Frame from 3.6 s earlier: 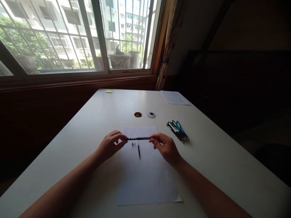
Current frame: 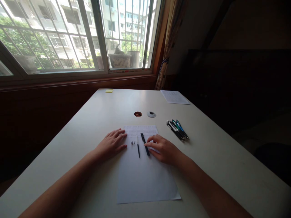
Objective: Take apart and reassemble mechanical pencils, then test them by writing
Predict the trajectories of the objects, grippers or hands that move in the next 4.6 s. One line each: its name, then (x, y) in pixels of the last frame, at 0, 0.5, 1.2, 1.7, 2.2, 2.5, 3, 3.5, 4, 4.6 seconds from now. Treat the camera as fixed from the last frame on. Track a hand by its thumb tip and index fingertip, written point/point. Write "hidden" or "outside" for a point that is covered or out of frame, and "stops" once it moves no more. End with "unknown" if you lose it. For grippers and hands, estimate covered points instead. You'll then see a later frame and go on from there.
right hand: (151, 150)/(145, 146) (149, 152)/(143, 148) (150, 152)/(144, 146) (151, 151)/(144, 146) (156, 141)/(150, 135) (160, 136)/(154, 131) (162, 138)/(154, 132) (164, 139)/(157, 132) (165, 139)/(154, 132) (163, 138)/(153, 131)

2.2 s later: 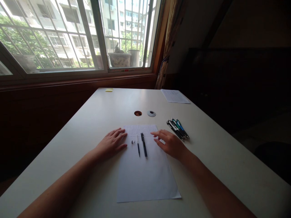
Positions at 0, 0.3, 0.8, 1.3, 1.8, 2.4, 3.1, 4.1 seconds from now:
right hand: (157, 140)/(151, 134) (160, 136)/(154, 130) (162, 137)/(155, 131) (165, 139)/(157, 131) (165, 138)/(154, 131) (164, 137)/(153, 130) (156, 138)/(153, 129) (150, 149)/(145, 148)

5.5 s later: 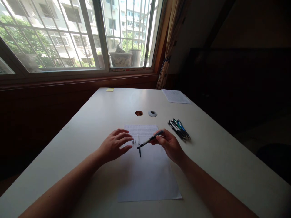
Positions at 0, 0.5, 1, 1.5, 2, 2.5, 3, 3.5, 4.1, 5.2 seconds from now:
black mechanical pencil barrel: (151, 140) (146, 140) (142, 134) stops
thin inner lead tube: (140, 148) (140, 148) (139, 147) (145, 150) (150, 143) (161, 132) (163, 127) (162, 126) (157, 127) hidden
left hand: (131, 146)/(134, 140) (131, 146)/(133, 144) (127, 140)/(129, 139) stops
right hand: (157, 137)/(156, 137) (153, 142)/(151, 138) (145, 151)/(138, 147) (145, 151)/(144, 152) (150, 144)/(148, 145) (164, 129)/(164, 127) (174, 124)/(174, 124) (173, 125)/(173, 124) (165, 128)/(163, 126) (162, 131)/(161, 128)

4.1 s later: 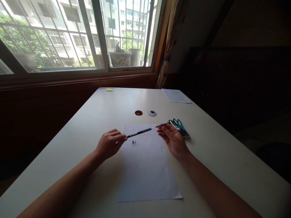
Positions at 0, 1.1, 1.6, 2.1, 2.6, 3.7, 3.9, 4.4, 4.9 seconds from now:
small metal spring: (135, 142) (135, 142) (135, 142) (135, 142) hidden (151, 126) stops
right hand: (164, 128)/(163, 126) (161, 130)/(160, 127) (150, 143)/(146, 140) (141, 151)/(135, 143) (139, 152)/(133, 143) (156, 133)/(153, 125) stops

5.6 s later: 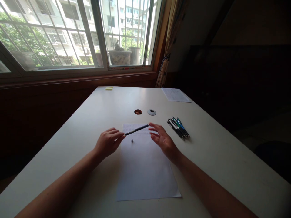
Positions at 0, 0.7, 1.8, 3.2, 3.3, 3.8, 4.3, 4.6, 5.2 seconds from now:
right hand: (154, 135)/(151, 125) (155, 134)/(153, 124) (155, 134)/(152, 125) (144, 146)/(138, 138) (141, 148)/(134, 140) (138, 150)/(131, 145) (143, 148)/(136, 148) (146, 147)/(138, 147) (147, 147)/(144, 149)

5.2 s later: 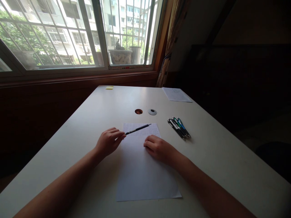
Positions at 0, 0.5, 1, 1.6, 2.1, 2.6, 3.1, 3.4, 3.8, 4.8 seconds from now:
black mechanical pencil barrel: (137, 130) (137, 130) (139, 134) stops
silver cone pencil tip: hidden (150, 142) (156, 131) (154, 133) stops
right hand: (148, 147)/(144, 149) (152, 143)/(150, 144) (157, 133)/(158, 131) (156, 134)/(155, 132) (154, 136)/(153, 131) (154, 136)/(153, 134) (154, 136)/(153, 131) (154, 137)/(153, 133) stops

